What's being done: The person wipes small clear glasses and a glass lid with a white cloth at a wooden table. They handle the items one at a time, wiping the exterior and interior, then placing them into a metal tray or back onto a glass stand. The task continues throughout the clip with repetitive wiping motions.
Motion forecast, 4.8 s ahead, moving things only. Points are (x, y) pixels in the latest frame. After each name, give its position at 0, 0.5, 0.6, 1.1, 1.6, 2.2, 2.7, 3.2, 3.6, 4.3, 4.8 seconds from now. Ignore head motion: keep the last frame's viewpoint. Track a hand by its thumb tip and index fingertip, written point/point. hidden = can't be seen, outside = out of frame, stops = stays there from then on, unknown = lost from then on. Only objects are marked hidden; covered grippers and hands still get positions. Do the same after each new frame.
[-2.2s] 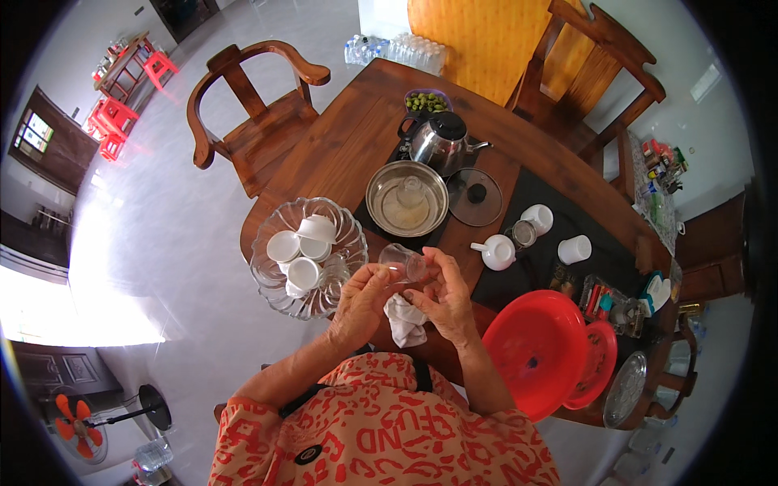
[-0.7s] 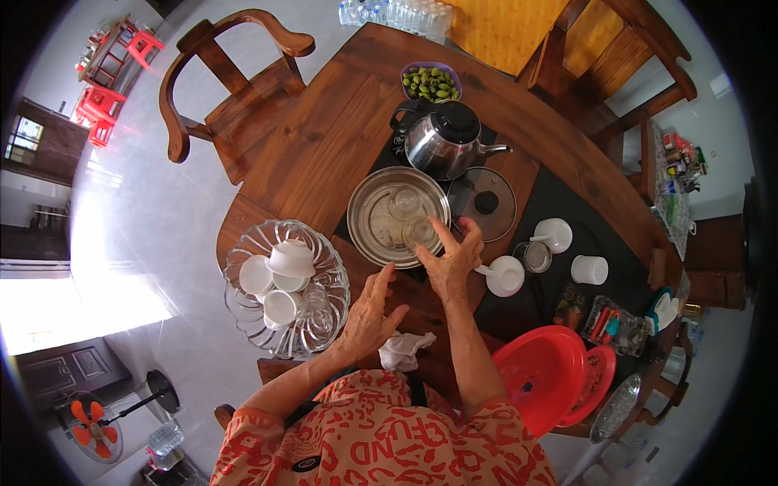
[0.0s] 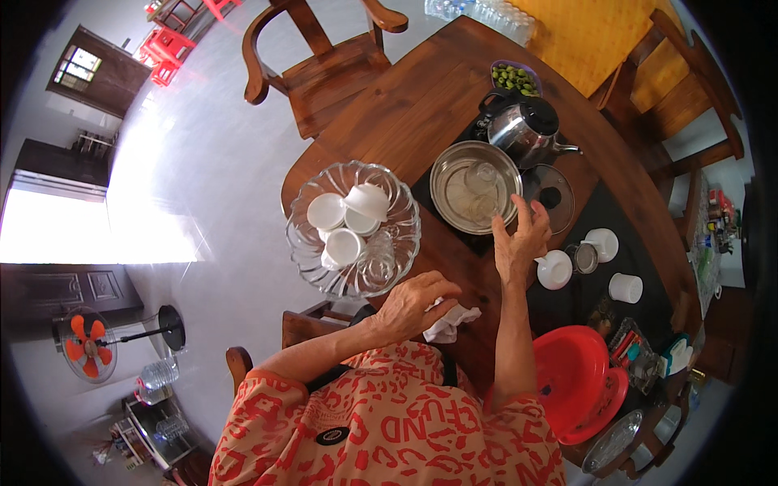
small clear glass cup: (378, 270) (378, 270) (378, 270) (369, 260) (360, 251) (322, 241) (314, 237) (329, 244) (410, 294) (479, 317) (466, 307)
white cloth: (450, 323) (450, 323) (450, 323) (450, 323) (450, 323) (450, 323) (450, 323) (450, 323) (435, 315) (499, 321) (478, 326)
left hand: (450, 303)/(455, 290) (374, 302)/(375, 295) (371, 303)/(374, 296) (369, 286)/(357, 276) (364, 275)/(349, 229) (337, 266)/(317, 220) (325, 251)/(301, 219) (307, 248)/(338, 227) (382, 275)/(424, 279) (468, 296)/(502, 294) (463, 288)/(484, 288)
right hand: (492, 222)/(507, 200) (391, 267)/(402, 265) (391, 263)/(402, 265) (391, 250)/(397, 258) (383, 248)/(390, 253) (377, 247)/(374, 239) (386, 253)/(384, 246) (453, 275)/(454, 264) (435, 319)/(432, 299) (492, 323)/(516, 303) (474, 334)/(486, 322)

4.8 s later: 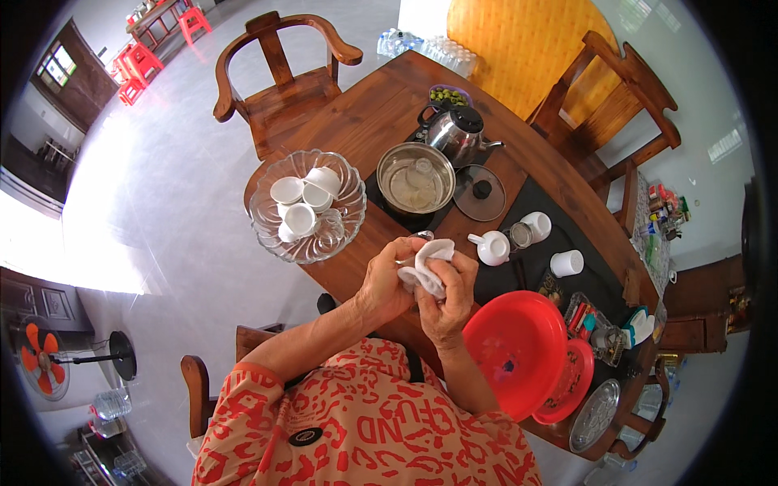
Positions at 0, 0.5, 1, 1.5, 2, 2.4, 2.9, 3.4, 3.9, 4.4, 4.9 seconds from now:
small clear glass cup: (415, 252) (418, 259) (414, 261) (426, 265) (424, 271) (414, 271) (415, 274) (418, 287) (405, 277) stops
white cloth: (428, 267) (441, 266) (449, 274) (462, 274) (465, 274) (438, 299) (433, 300) (435, 277) (426, 291) (431, 303) (422, 296)
left hand: (410, 243)/(429, 241) (411, 238)/(427, 242) (405, 246)/(422, 250) (423, 270)/(430, 251) (429, 300)/(432, 256) (426, 298)/(426, 256) (424, 301)/(425, 261) (413, 281)/(422, 270) (409, 286)/(414, 266) (413, 295)/(413, 275) (417, 289)/(413, 264)
right hand: (425, 277)/(434, 257) (441, 271)/(447, 252) (454, 281)/(455, 257) (460, 272)/(469, 255) (453, 278)/(465, 258) (426, 307)/(423, 285) (427, 300)/(416, 283) (427, 293)/(428, 270) (422, 308)/(414, 276) (429, 314)/(417, 292) (419, 300)/(414, 278)

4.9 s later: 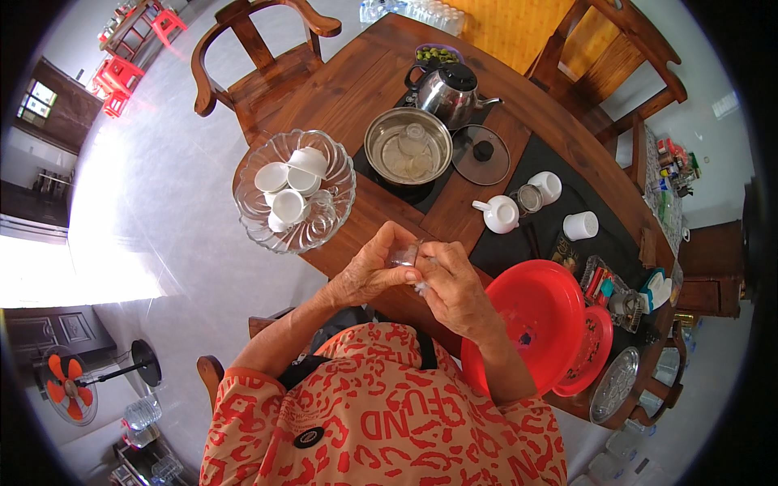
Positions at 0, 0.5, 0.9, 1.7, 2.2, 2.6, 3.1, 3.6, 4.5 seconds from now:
small clear glass cup: (405, 256) (406, 259) (415, 261) (411, 242) (406, 246) (405, 251) (419, 245) (425, 253) (403, 252)
white cloth: (421, 286) (430, 261) (449, 248) (429, 229) (429, 241) (426, 247) (469, 241) (444, 236) (416, 253)
left hand: (418, 274)/(413, 244) (394, 224)/(418, 219) (416, 270)/(415, 260) (407, 258)/(415, 256) (405, 266)/(413, 261) (405, 264)/(415, 259) (412, 265)/(419, 268) (422, 269)/(429, 263) (410, 268)/(421, 260)
right hand: (422, 283)/(414, 261) (417, 265)/(425, 242) (450, 243)/(449, 225) (431, 237)/(428, 204) (419, 248)/(421, 228) (415, 253)/(420, 228) (467, 240)/(479, 212) (434, 241)/(433, 220) (416, 261)/(413, 238)

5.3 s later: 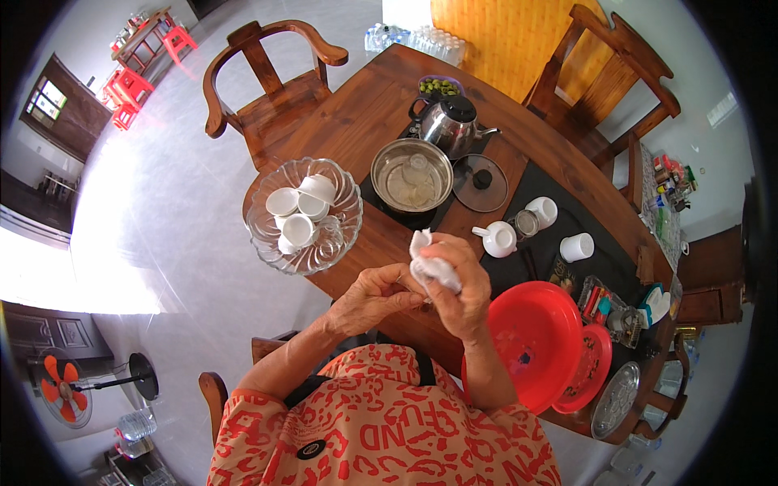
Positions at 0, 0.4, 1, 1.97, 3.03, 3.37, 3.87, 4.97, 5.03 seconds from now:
small clear glass cup: (421, 286) (417, 267) (412, 239) (416, 243) (412, 256) (414, 279) (416, 260) (396, 247) (397, 248)
white cloth: (432, 265) (419, 278) (442, 252) (407, 273) (429, 272) (419, 268) (429, 270) (413, 287) (412, 287)
left hand: (418, 297)/(427, 289) (419, 298)/(429, 289) (401, 260)/(417, 237) (395, 244)/(423, 239) (390, 255)/(409, 260) (403, 268)/(421, 268) (383, 255)/(411, 251) (376, 250)/(392, 252) (378, 250)/(394, 251)
right hand: (425, 275)/(426, 253) (415, 288)/(418, 263) (442, 264)/(449, 224) (406, 282)/(400, 261) (431, 283)/(426, 259) (419, 278)/(413, 248) (447, 252)/(428, 239) (414, 291)/(420, 271) (416, 289)/(424, 267)

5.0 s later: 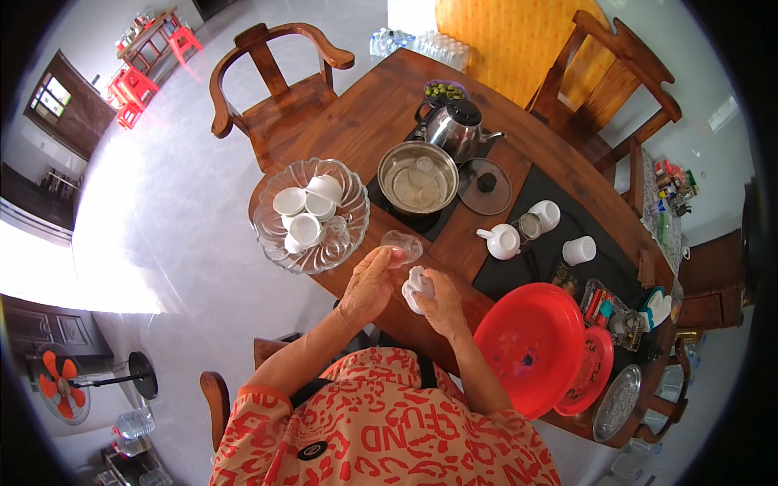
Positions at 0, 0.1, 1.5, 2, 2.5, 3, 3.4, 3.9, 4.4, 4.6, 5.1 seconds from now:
small clear glass cup: (401, 248) (402, 249) (432, 198) (427, 201) (426, 195) stops
small clear glass cup: (336, 233) (336, 233) (336, 233) (336, 233) (336, 233) (336, 233) (340, 232) (333, 234) (331, 203) (325, 201) (312, 190)
left hand: (382, 250)/(397, 252) (384, 250)/(399, 252) (426, 254)/(412, 206) (428, 253)/(414, 208) (377, 278)/(378, 265) (331, 251)/(321, 254) (322, 247)/(316, 232) (324, 242)/(329, 224) (347, 287)/(343, 266) stops
right hand: (418, 292)/(424, 273) (420, 290)/(428, 268) (429, 210)/(444, 186) (427, 215)/(440, 190) (408, 226)/(411, 211) (352, 238)/(357, 242) (354, 232)/(359, 235) (342, 230)/(339, 218) (337, 221)/(340, 182) (330, 220)/(333, 178) (317, 216)/(325, 164)

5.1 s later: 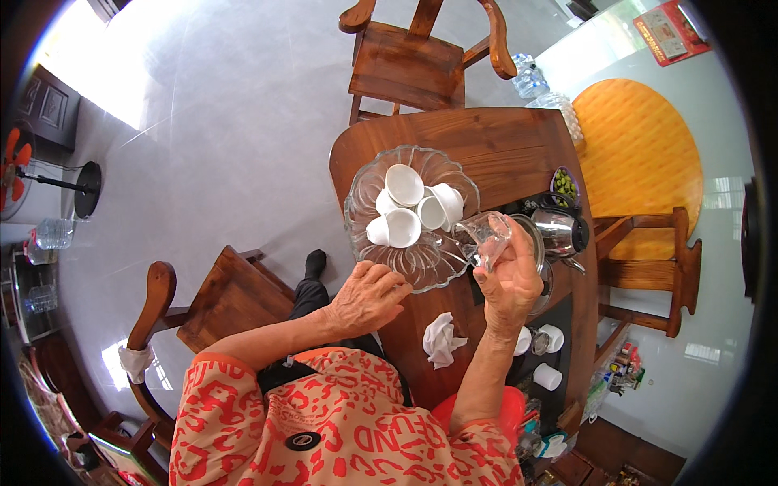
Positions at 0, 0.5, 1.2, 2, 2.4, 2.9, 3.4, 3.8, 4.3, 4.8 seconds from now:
small clear glass cup: (483, 239) (481, 243) (451, 289) (474, 296) (478, 315) (471, 324) (457, 334) (462, 334) (459, 332) (463, 328)
white cloth: (442, 340) (442, 340) (442, 340) (490, 323) (500, 320) (478, 349) (471, 336) (479, 335) (472, 358) (470, 356)
left hand: (396, 307)/(411, 287) (404, 267)/(409, 225) (448, 319)/(455, 269) (476, 323)/(478, 262) (479, 342)/(488, 277) (456, 351)/(484, 296) (445, 358)/(477, 312) (445, 349)/(490, 310) (443, 355)/(482, 309) (453, 351)/(475, 309)
right hand: (467, 269)/(505, 219) (483, 257)/(496, 227) (455, 326)/(476, 297) (485, 337)/(504, 316) (495, 324)/(509, 304) (472, 359)/(474, 335) (457, 345)/(460, 328) (462, 342)/(468, 321) (467, 356)/(464, 343) (465, 349)/(472, 331)

